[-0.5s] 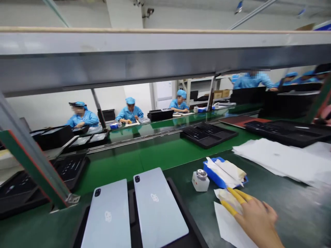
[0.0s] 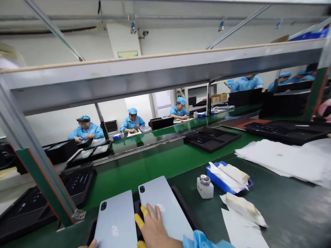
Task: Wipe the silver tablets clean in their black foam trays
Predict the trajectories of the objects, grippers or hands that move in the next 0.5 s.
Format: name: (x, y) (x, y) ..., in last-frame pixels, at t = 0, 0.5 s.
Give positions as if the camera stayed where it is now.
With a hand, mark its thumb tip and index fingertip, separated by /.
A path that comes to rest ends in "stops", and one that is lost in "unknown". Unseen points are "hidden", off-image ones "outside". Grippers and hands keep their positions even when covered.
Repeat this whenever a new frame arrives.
right hand: (137, 242)/(136, 221) (141, 225)/(135, 210)

